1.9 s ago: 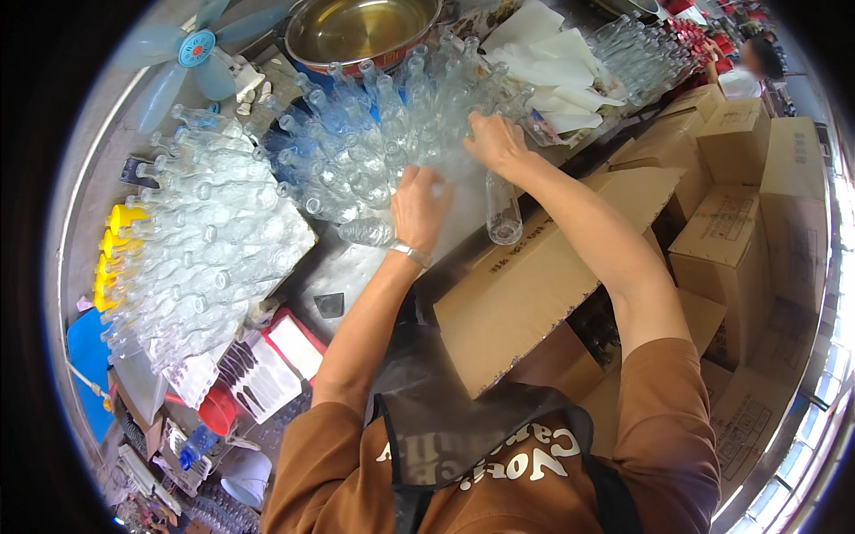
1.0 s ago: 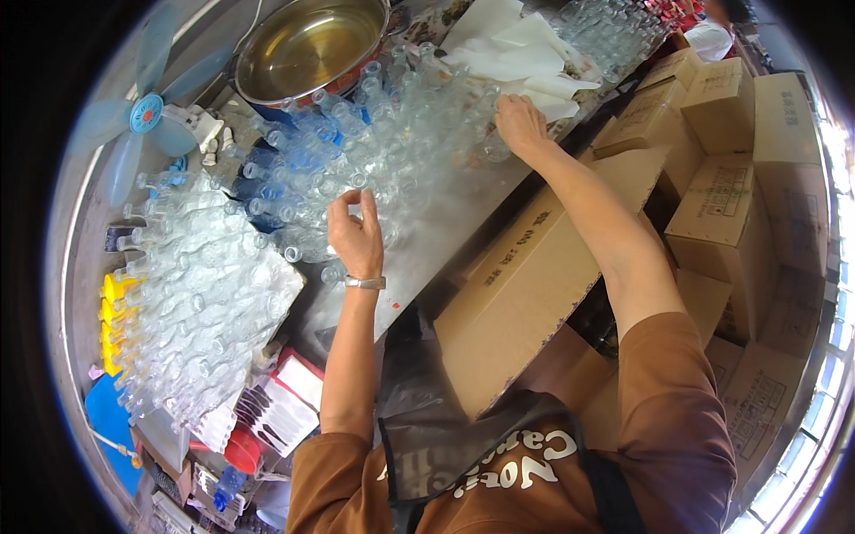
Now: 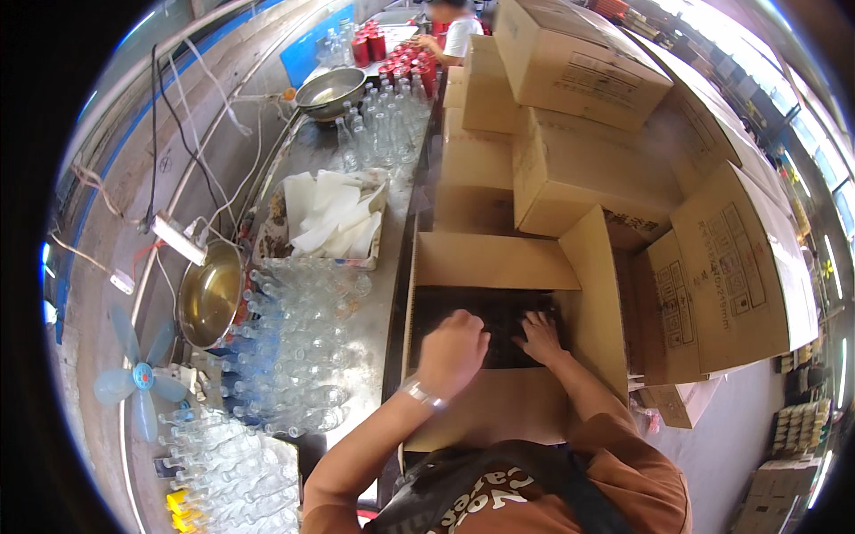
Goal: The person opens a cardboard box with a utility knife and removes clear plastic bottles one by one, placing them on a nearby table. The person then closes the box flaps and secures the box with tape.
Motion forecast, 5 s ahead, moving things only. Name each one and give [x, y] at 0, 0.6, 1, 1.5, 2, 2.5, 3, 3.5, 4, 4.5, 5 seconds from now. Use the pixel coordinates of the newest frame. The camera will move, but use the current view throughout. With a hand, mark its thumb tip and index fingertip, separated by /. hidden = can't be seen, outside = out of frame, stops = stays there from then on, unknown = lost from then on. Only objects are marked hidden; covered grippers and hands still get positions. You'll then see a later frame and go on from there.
clear bottle: hidden hidden hidden hidden [457, 306] [267, 407] [308, 432] [326, 425] [332, 400] [327, 382] hidden
bunch of three clear bottles: hidden hidden hidden hidden [515, 320] [511, 313] [309, 297] [371, 316] [359, 328] [350, 347] [358, 331]
left hand: [472, 334]/[469, 327] [456, 342]/[447, 322] [445, 333]/[435, 320] [464, 321]/[452, 312] [459, 290]/[440, 281] [262, 392]/[247, 384] [310, 425]/[296, 424] [334, 417]/[321, 416] [343, 391]/[332, 389] [342, 379]/[331, 378] [345, 347]/[333, 344]
right hand: [518, 335]/[519, 320] [514, 333]/[519, 316] [513, 330]/[521, 306] [491, 318]/[493, 295] [491, 313]/[492, 292] [511, 281]/[512, 256] [265, 226]/[289, 199] [341, 283]/[351, 263] [337, 294]/[345, 273] [326, 319]/[329, 311] [329, 291]/[334, 279]

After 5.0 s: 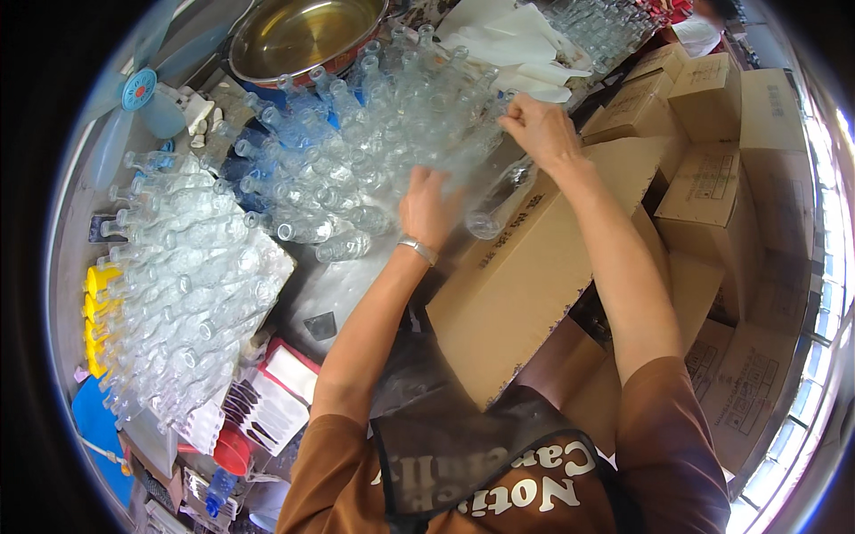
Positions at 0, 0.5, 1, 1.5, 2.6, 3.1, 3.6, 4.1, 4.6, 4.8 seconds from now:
open cardboard box with dividers: [561, 287] [561, 287] [561, 287] [561, 287] [578, 298] [557, 339] [533, 297] [566, 319] stops
bunch of three clear bottles: [494, 187] [516, 142] hidden hidden hidden hidden hidden hidden hidden hidden
clear bottle: hidden hidden hidden hidden hidden hidden hidden hidden [619, 293] [691, 370]
left hand: [457, 190]/[446, 175] [442, 201]/[429, 174] [510, 181]/[518, 162] [526, 149]/[531, 139] [553, 402]/[550, 370] [475, 438]/[507, 429] [468, 389]/[478, 368] [536, 275]/[532, 252] [621, 303]/[616, 280] [695, 393]/[700, 364]
right hand: [500, 123]/[515, 117] [532, 98]/[542, 100] [564, 43]/[565, 49] [615, 299]/[616, 297] [561, 388]/[558, 380] [578, 363]/[593, 353] [554, 295]/[571, 279] [560, 290]/[572, 285] [568, 292]/[579, 283] [636, 290]/[651, 278]

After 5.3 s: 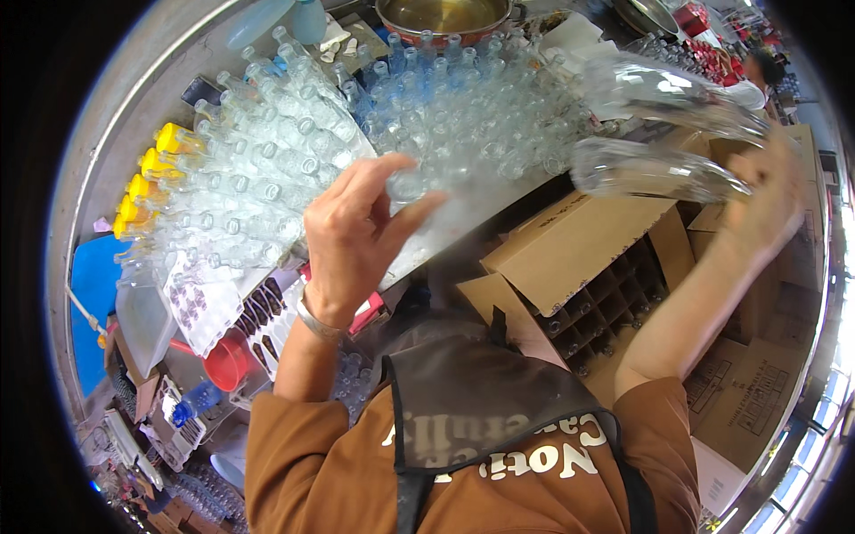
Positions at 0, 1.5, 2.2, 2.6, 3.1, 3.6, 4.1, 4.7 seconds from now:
pair of clear bottles: [661, 131] [509, 165] hidden hidden hidden hidden hidden hidden
pair of clear bottles: hidden hidden hidden [641, 290] [649, 296] [666, 300] [721, 302] [699, 203]
left hand: [438, 202]/[411, 171] [474, 163]/[470, 152] [468, 177]/[465, 159] [499, 176]/[484, 133] [617, 271]/[624, 247] [615, 276]/[619, 270] [641, 265]/[645, 257] [459, 198]/[436, 166]
right hand: [768, 133]/[762, 137] [516, 128]/[515, 135] [658, 296]/[661, 296] [639, 287]/[649, 284] [653, 289]/[658, 287] [685, 289]/[693, 290] [757, 296]/[765, 294] [803, 169]/[802, 143]

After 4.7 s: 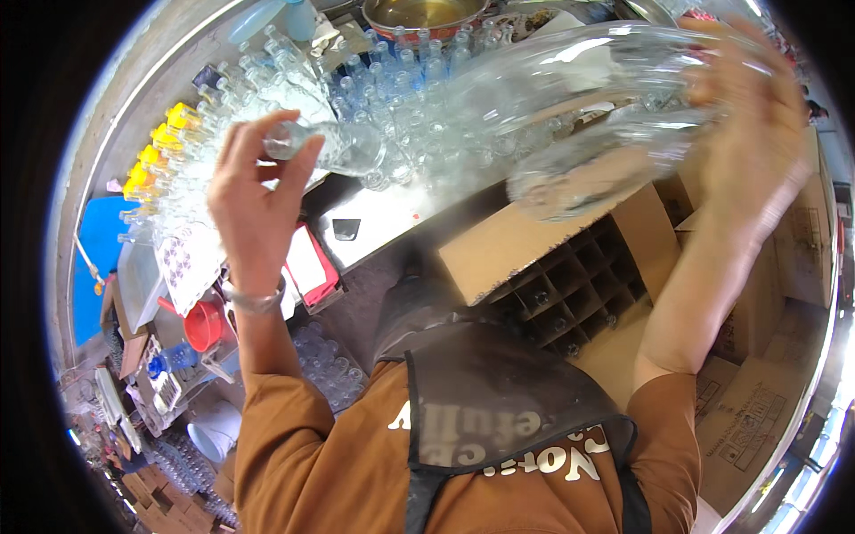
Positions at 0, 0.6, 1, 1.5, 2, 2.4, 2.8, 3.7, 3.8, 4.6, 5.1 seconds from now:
pair of clear bottles: [594, 120] [400, 191] [387, 185] hidden hidden hidden hidden hidden hidden hidden hidden
clear bottle: [327, 147] [362, 185] [358, 195] hidden hidden hidden hidden hidden hidden hidden hidden
clear bottle: hidden hidden hidden hidden hidden hidden hidden [364, 157] [348, 178] [353, 238] [324, 204]
pair of clear bottles: hidden hidden hidden hidden [550, 328] [552, 316] [584, 322] [610, 129] [551, 125] [494, 203] [495, 204]
left hand: [317, 139]/[297, 113] [376, 185]/[364, 175] [364, 201]/[345, 186] [394, 238]/[376, 232] [521, 316]/[540, 288] [525, 305]/[532, 294] [520, 301]/[517, 297] [321, 158]/[313, 132] [312, 172]/[307, 155] [345, 245]/[335, 237] [320, 207]/[307, 205]
right hand: [727, 39]/[721, 16] [392, 169]/[389, 155] [389, 188]/[384, 180] [397, 186]/[397, 174] [534, 335]/[560, 324] [545, 313]/[564, 310] [578, 311]/[593, 313] [721, 95]/[719, 96] [637, 67]/[640, 74] [525, 149]/[541, 150] [518, 140]/[549, 146]

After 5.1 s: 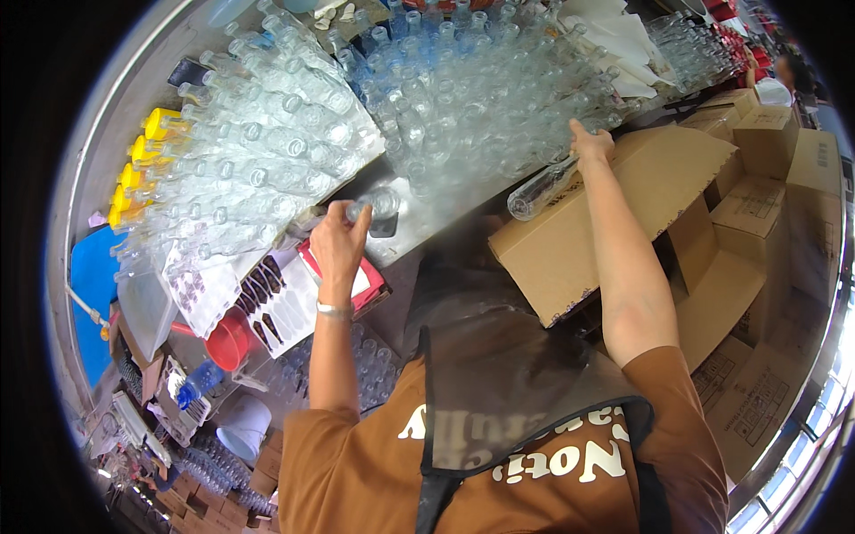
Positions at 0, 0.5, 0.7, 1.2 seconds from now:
clear bottle: [373, 206] [381, 177] stops
left hand: [369, 209]/[350, 206] [373, 165]/[352, 163] [374, 169]/[350, 166] [390, 207]/[374, 209]
right hand: [571, 123]/[598, 131] [571, 124]/[585, 135] [572, 127]/[581, 137] [581, 127]/[589, 138]

